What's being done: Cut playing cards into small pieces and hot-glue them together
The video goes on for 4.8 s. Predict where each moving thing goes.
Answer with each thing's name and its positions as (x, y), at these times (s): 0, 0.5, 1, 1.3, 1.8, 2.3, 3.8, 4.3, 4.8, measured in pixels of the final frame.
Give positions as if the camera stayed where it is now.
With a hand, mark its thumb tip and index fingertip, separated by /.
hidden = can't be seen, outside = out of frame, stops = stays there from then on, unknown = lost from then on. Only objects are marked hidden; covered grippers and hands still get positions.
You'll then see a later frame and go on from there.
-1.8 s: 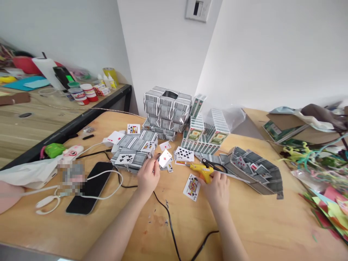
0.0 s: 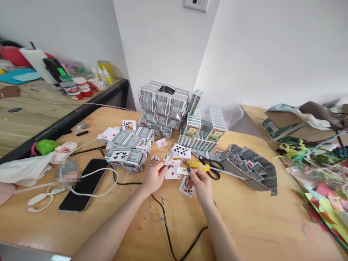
cut red diamond card piece: (173, 170) (174, 172) (175, 176) (176, 179) (177, 184) (176, 187) (236, 162) (239, 160) (239, 160)
small card scrap: (183, 171) (184, 173) (183, 174) (183, 178) hidden hidden hidden hidden hidden
left hand: (167, 167)/(167, 172) (169, 168)/(168, 174) (171, 171)/(175, 171) (170, 173)/(178, 174) (179, 181)/(178, 174) (177, 184)/(171, 175) (169, 167)/(170, 171) (162, 161)/(162, 153) (166, 140)/(164, 136)
right hand: (190, 171)/(189, 174) (190, 171)/(191, 177) (189, 171)/(192, 178) (189, 172)/(191, 179) (186, 179)/(185, 184) (185, 180)/(184, 184) (240, 171)/(239, 167) (201, 179)/(210, 185) (199, 177)/(204, 180)

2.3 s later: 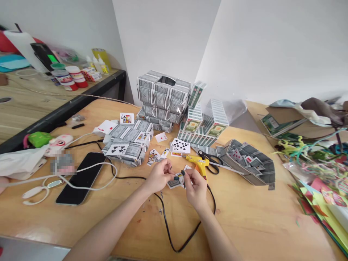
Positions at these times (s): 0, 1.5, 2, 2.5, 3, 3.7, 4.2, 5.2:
yellow hot glue gun: (199, 164) (199, 164) (202, 163) (203, 165) (212, 161) (200, 163) stops
cut red diamond card piece: (175, 181) (237, 157) (239, 156) stops
cut red diamond card piece: (161, 137) (161, 137) (161, 137) (165, 142) (170, 148) (171, 161) (170, 160) (167, 156)
left hand: (176, 178)/(170, 170) (168, 162)/(169, 166) (161, 156)/(162, 148) (165, 134)/(163, 131) (165, 149)/(168, 147) (164, 158)/(168, 158) (163, 157)/(165, 157) (159, 154)/(161, 154)
right hand: (185, 175)/(183, 179) (239, 166)/(239, 162) (200, 173)/(209, 180) (197, 172)/(203, 174) (197, 165)/(203, 169) (192, 167)/(197, 169) (195, 168)/(197, 171) (194, 169)/(200, 168)

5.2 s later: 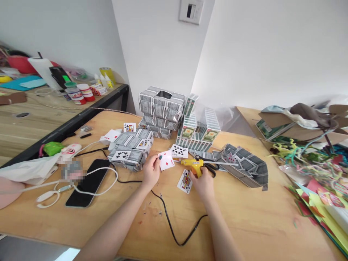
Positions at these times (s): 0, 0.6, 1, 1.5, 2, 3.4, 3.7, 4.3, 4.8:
cut red diamond card piece: (166, 160) (156, 155) (152, 153) (160, 155) (168, 165) (168, 173) (169, 176) (169, 178) (171, 181)
small card scrap: hidden hidden hidden (182, 154) (175, 167) hidden hidden hidden hidden
left hand: (159, 159)/(161, 159) (146, 158)/(150, 152) (143, 157)/(146, 152) (156, 159)/(157, 158) (163, 163)/(165, 161) (170, 169)/(172, 166) (172, 172)/(172, 172) (172, 173)/(170, 176) (173, 173)/(171, 176)
right hand: (192, 172)/(197, 171) (166, 168)/(165, 162) (165, 164)/(163, 162) (186, 159)/(183, 157) (181, 166)/(181, 162) (178, 168)/(178, 169) (177, 170)/(176, 172) (178, 173)/(176, 174) (180, 171)/(179, 172)

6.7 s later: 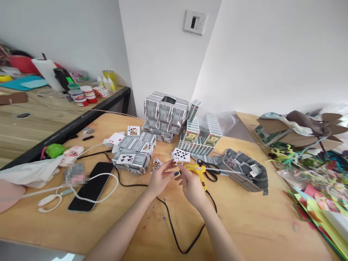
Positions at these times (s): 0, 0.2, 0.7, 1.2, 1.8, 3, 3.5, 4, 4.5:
left hand: (175, 173)/(174, 162) (174, 171)/(172, 158) (170, 167)/(172, 165) (172, 168)/(173, 168) (171, 169)/(171, 168) (170, 169)/(169, 177) (171, 169)/(172, 180) (174, 171)/(173, 182) (172, 169)/(172, 170)
right hand: (185, 176)/(177, 166) (177, 173)/(170, 169) (173, 169)/(174, 167) (176, 169)/(174, 168) (174, 171)/(174, 173) (179, 168)/(179, 171) (179, 169)/(178, 171) (180, 170)/(181, 174) (178, 171)/(177, 175)

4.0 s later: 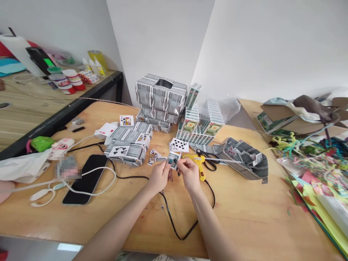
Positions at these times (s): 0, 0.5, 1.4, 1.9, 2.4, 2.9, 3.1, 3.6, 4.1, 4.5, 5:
left hand: (171, 162)/(170, 173) (169, 161)/(170, 161) (166, 160)/(163, 170) (171, 163)/(169, 171) (173, 163)/(172, 168) (173, 164)/(172, 173) (173, 164)/(170, 173) (169, 163)/(167, 170) (173, 163)/(168, 173) stops
right hand: (177, 162)/(178, 165) (176, 163)/(174, 167) (173, 164)/(171, 170) (178, 163)/(175, 167) (180, 161)/(180, 164) (180, 163)/(180, 166) (180, 162)/(181, 167) (178, 163)/(178, 170) (179, 162)/(180, 166) stops

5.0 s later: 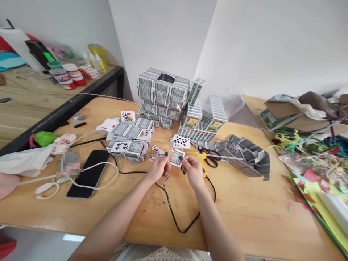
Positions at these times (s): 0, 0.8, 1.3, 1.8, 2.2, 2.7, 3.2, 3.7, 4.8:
yellow hot glue gun: (200, 157) (200, 157) (200, 157) (200, 157) (200, 157) (200, 157) (196, 157) (195, 155) (188, 153)
black-suited face card: (177, 158) (178, 157) (175, 161) (174, 163) (172, 163) (175, 161) (164, 151) (162, 150) (165, 152)
left hand: (170, 155)/(168, 169) (176, 165)/(174, 154) (174, 171)/(176, 152) (170, 168)/(179, 156) (168, 155)/(177, 158) (169, 157)/(171, 156) (160, 151)/(158, 149) stops
right hand: (182, 158)/(183, 163) (181, 160)/(181, 165) (179, 165)/(179, 169) (176, 173)/(173, 169) (172, 169)/(170, 167) (180, 158)/(176, 168) (190, 163)/(202, 163) (192, 161)/(197, 162) (188, 162)/(190, 160)

